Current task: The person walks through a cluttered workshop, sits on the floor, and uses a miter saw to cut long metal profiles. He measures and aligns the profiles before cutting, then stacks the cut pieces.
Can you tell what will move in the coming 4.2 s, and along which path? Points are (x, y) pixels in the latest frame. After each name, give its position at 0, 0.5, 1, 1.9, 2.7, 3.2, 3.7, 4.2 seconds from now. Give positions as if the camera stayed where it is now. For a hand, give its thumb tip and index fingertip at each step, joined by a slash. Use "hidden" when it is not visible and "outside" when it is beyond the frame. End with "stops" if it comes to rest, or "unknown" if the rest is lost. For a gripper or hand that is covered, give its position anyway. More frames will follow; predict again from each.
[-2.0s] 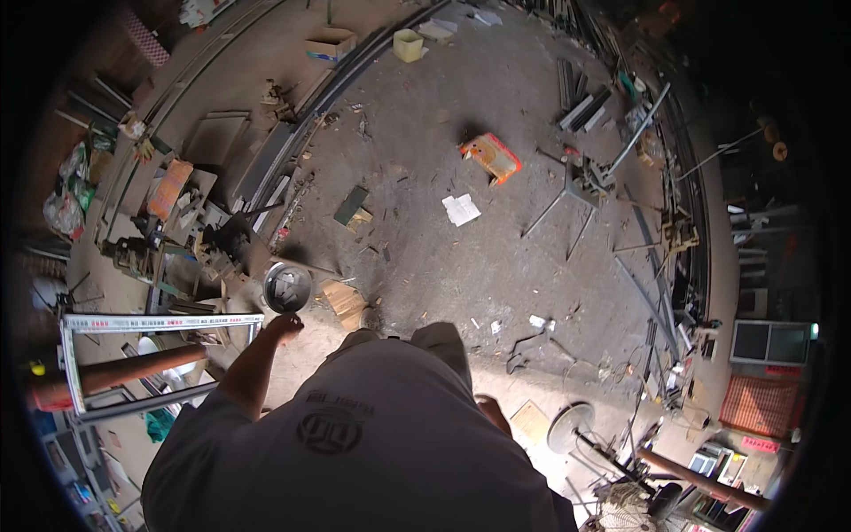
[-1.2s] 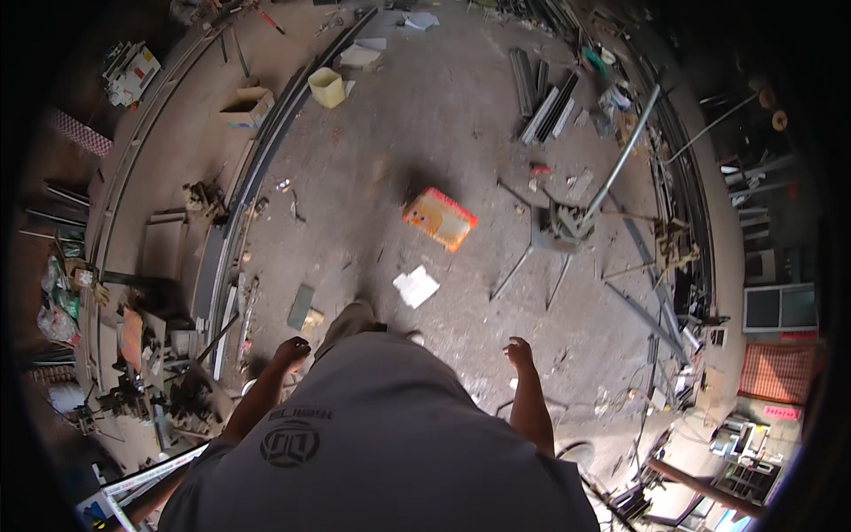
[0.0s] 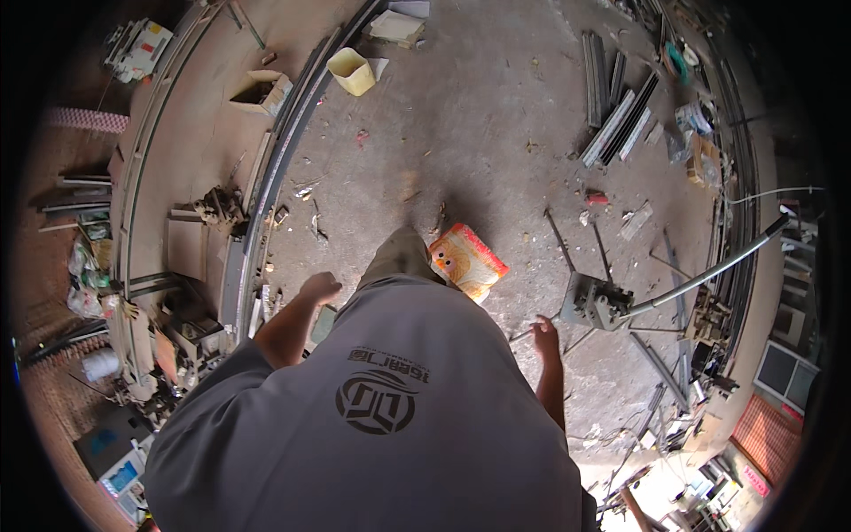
black and white tape measure: hidden (339, 175) (347, 143) (362, 89) hidden hidden hidden hidden
left hand: (339, 285)/(332, 288) (346, 181)/(344, 181) (365, 143)/(366, 143) (368, 91)/(364, 92) (406, 11)/(404, 15) outside outside outside
right hand: (533, 327)/(535, 317) (527, 294)/(532, 289) (479, 287)/(481, 284) (541, 182)/(543, 184) (528, 97)/(531, 102) (526, 109)/(527, 115) (588, 28)/(590, 31) (562, 19)/(563, 25)

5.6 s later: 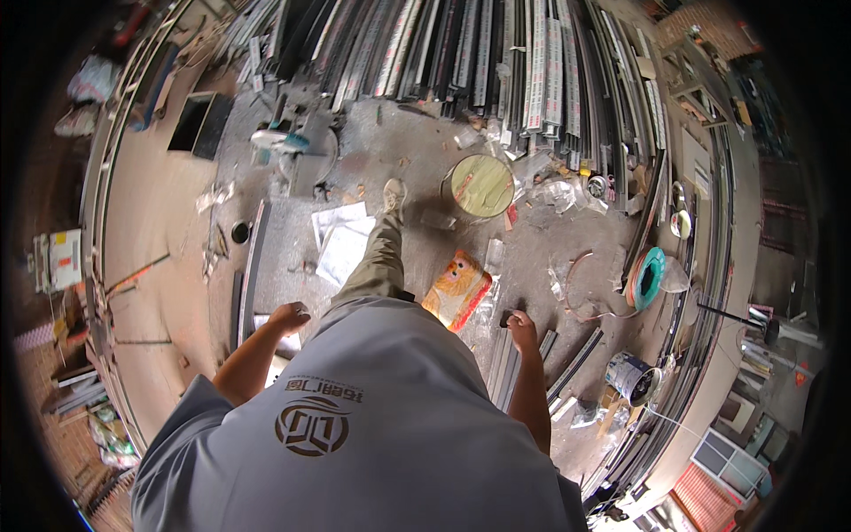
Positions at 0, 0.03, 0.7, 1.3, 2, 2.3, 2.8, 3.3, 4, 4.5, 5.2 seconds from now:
black and white tape measure: (302, 311) (301, 303) hidden hidden hidden hidden hidden hidden (348, 308) (386, 318) (380, 319)
left hand: (309, 317)/(306, 313) (308, 309)/(305, 307) (352, 97)/(350, 99) (420, 132)/(422, 132) (485, 138)/(484, 135) (496, 155)/(497, 152) (431, 242)/(431, 229) (364, 284)/(361, 273) (356, 313)/(353, 307) (398, 323)/(391, 315) (389, 320)/(385, 318)
right hand: (510, 319)/(511, 314) (507, 316)/(508, 311) (487, 292)/(491, 290) (445, 353)/(446, 351) (429, 336)/(428, 336) (483, 340)/(487, 340) (424, 405)/(427, 406) (488, 398)/(491, 397) (518, 367)/(517, 361) (570, 291)/(566, 287) (570, 291)/(567, 285)

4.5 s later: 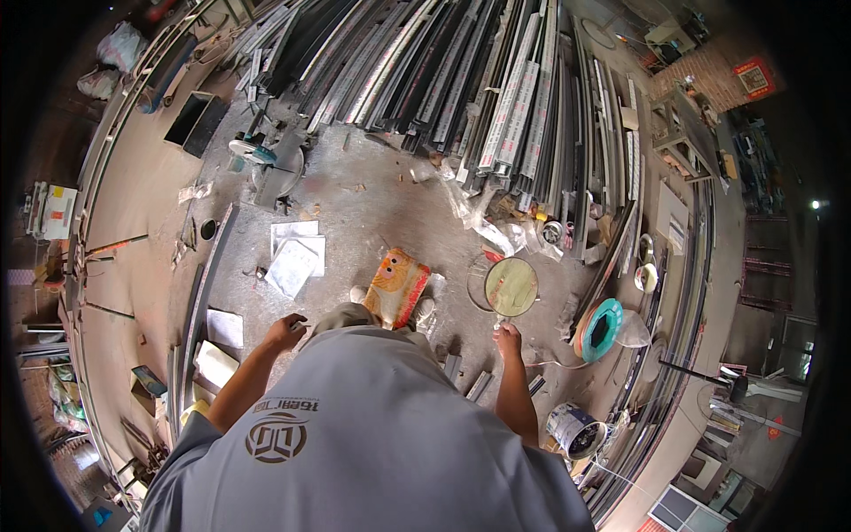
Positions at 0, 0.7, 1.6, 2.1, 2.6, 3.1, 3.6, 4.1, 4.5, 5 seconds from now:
black and white tape measure: (298, 323) (299, 326) (383, 282) (371, 351) (291, 254) (315, 302) hidden hidden hidden hidden
left hand: (306, 329)/(304, 322) (305, 328)/(304, 326) (391, 280)/(388, 273) (378, 347)/(372, 347) (298, 251)/(295, 250) (320, 296)/(319, 301) (365, 256)/(362, 259) (333, 251)/(333, 258) (293, 228)/(301, 231) (289, 228)/(298, 229)
right hand: (497, 330)/(494, 326) (488, 328)/(488, 322) (525, 252)/(521, 251) (484, 205)/(480, 204) (504, 209)/(501, 207) (484, 174)/(482, 173) (462, 114)/(460, 117) (458, 136)/(458, 141) (421, 116)/(423, 120) (399, 91)/(400, 98)

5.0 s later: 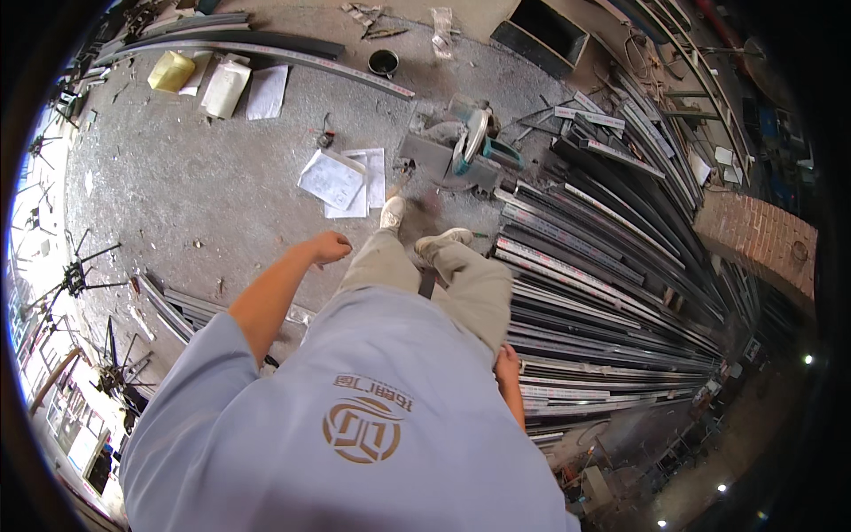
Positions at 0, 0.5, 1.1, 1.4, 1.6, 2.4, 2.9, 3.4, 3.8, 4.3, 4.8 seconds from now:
black and white tape measure: hidden hidden (395, 229) (398, 215) (399, 217) (402, 223) (404, 228) (431, 280) (474, 320) (496, 286) (474, 276)
left hand: (346, 251)/(350, 249) (372, 259)/(375, 249) (401, 231)/(401, 230) (401, 216)/(403, 214) (418, 221)/(421, 218) (405, 224)/(412, 217) (405, 222)/(414, 207) (418, 287)/(432, 261) (444, 285)/(457, 272) (405, 206)/(407, 195) (395, 187)/(396, 181)
right hand: (499, 350)/(495, 344) (500, 308)/(502, 300) (499, 285)/(489, 271) (511, 264)/(502, 252) (508, 245)/(499, 235) (489, 243)/(483, 231) (431, 234)/(439, 216) (438, 266)/(439, 248) (478, 317)/(490, 308) (491, 278)/(498, 277) (471, 274)/(486, 269)

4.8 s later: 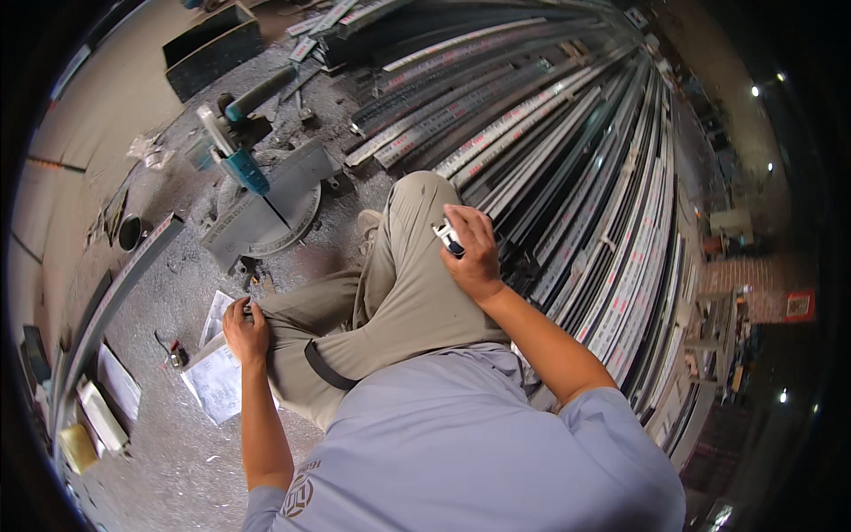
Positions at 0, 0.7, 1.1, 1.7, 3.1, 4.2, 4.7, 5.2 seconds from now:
black and white tape measure: (449, 239) (407, 217) (336, 221) (337, 237) stops
long dark metal profile with red film: hidden hidden hidden hidden (564, 224) (564, 234) (579, 228) (605, 172)
left hand: (253, 305)/(247, 299) (252, 301)/(247, 296) (275, 337)/(265, 327) (263, 333)/(252, 320) (263, 325)/(251, 317) (267, 322)/(255, 317) (281, 317)/(267, 313) (352, 243)/(331, 238)
right hand: (446, 246)/(445, 209) (409, 228)/(398, 200) (336, 235)/(334, 215) (484, 173)/(504, 158) (547, 256)/(559, 264) (565, 251)/(553, 269) (580, 255)/(568, 271) (600, 257)/(588, 269)

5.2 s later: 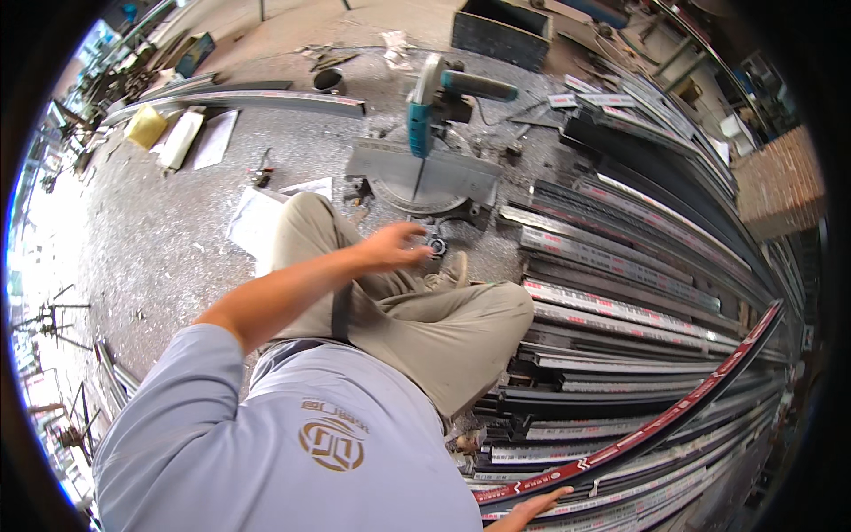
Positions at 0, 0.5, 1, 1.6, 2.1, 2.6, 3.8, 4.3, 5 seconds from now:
long dark metal profile with red film: (658, 432) (637, 168) (357, 203) (302, 180) (265, 178) (262, 191) (260, 196) (247, 198) (184, 155)
left hand: (429, 254)/(424, 236) (529, 231)/(526, 197) (346, 186)/(371, 208) (291, 156)/(305, 180) (260, 160)/(280, 176) (248, 166)/(264, 172) (265, 179)/(280, 196) (250, 183)/(272, 200) (183, 138)/(206, 129)
right hand: (572, 486)/(556, 484) (585, 394)/(590, 387) (487, 333)/(522, 329) (507, 305)/(534, 288) (468, 282)/(491, 253) (395, 260)/(412, 237) (389, 277)/(415, 256) (385, 278)/(408, 254) (249, 181)/(239, 165)

